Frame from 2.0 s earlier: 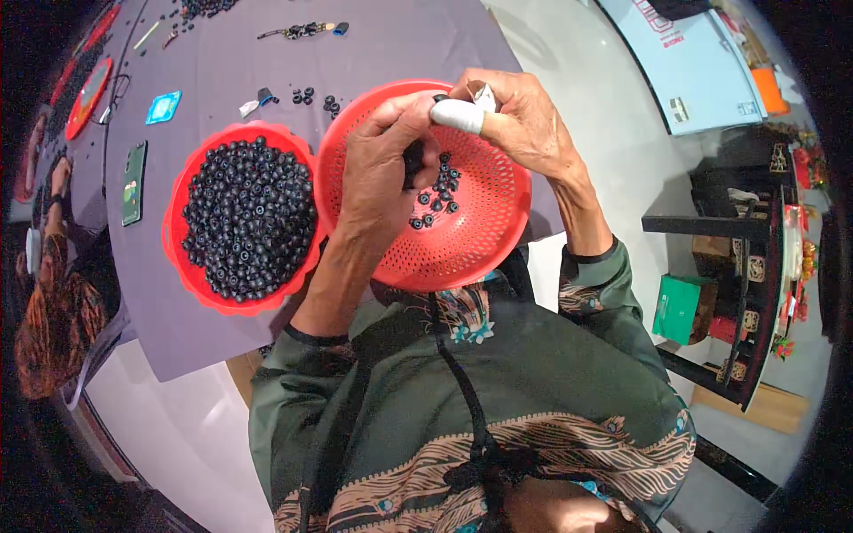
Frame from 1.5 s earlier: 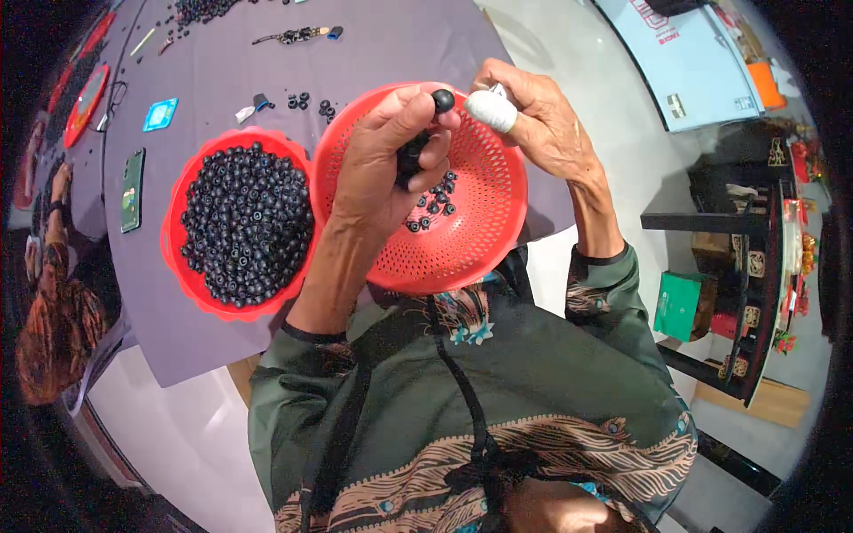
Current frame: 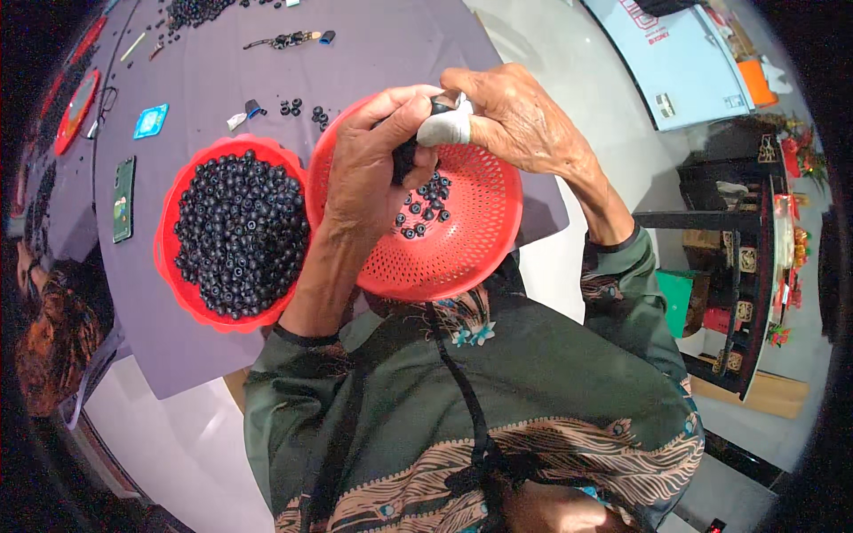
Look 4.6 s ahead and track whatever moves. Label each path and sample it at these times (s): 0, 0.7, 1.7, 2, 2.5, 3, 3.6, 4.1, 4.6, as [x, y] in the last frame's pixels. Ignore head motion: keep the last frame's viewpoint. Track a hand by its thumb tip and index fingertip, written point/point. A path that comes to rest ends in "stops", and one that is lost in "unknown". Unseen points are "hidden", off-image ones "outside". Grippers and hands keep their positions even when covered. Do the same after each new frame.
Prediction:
single dark round bead: [439, 108] [434, 105] [432, 104] [428, 104] [423, 107] stops
left hand: [419, 95]/[442, 97] [412, 94]/[437, 94] [411, 98]/[437, 95] [406, 96]/[430, 95] [397, 96]/[427, 97] [396, 91]/[434, 100] [397, 96]/[427, 94] stops
right hand: [429, 129]/[465, 109] [424, 137]/[476, 107] [420, 137]/[469, 108] [418, 135]/[461, 107] [418, 127]/[436, 108] [416, 131]/[460, 102] [414, 130]/[452, 108] [419, 127]/[441, 105] [408, 133]/[452, 105]

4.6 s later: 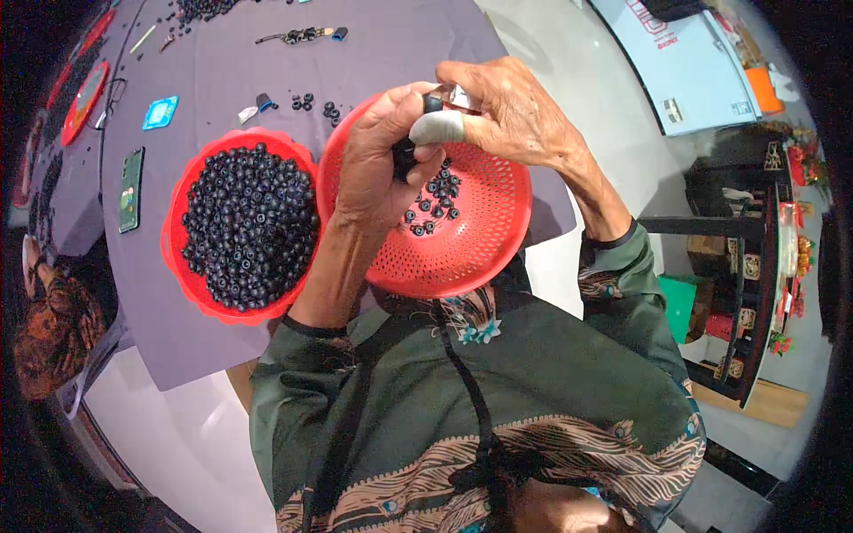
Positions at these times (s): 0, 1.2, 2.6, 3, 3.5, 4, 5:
single dark round bead: [432, 104] [432, 102] [450, 113] stops
handful of dark beads: [403, 155] [407, 153] [416, 167] stops
small knife with white-wrapped handle: [458, 97] [486, 95] [504, 104] [480, 108] stops
left hand: [405, 93]/[437, 92] [408, 93]/[438, 95] [437, 113]/[454, 114] [436, 114]/[460, 112] [436, 111]/[459, 105] [436, 112]/[456, 108] [442, 116]/[448, 103]
right hand: [421, 130]/[464, 103] [435, 126]/[443, 85] [461, 129]/[476, 103] [450, 143]/[478, 119] [449, 138]/[479, 121] [451, 138]/[459, 120] [445, 147]/[486, 124]

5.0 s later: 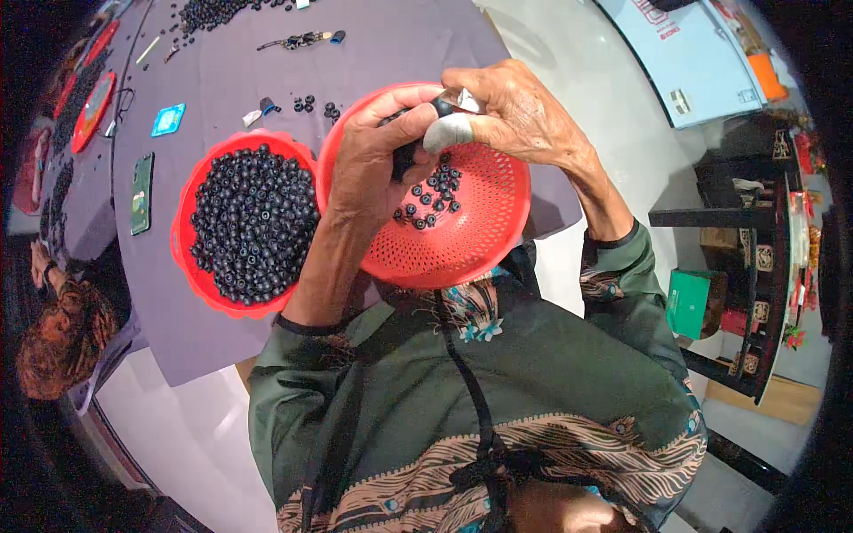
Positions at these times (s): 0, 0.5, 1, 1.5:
right hand: [433, 136]/[475, 113] [434, 133]/[475, 114] [434, 128]/[458, 110] [425, 138]/[471, 108]

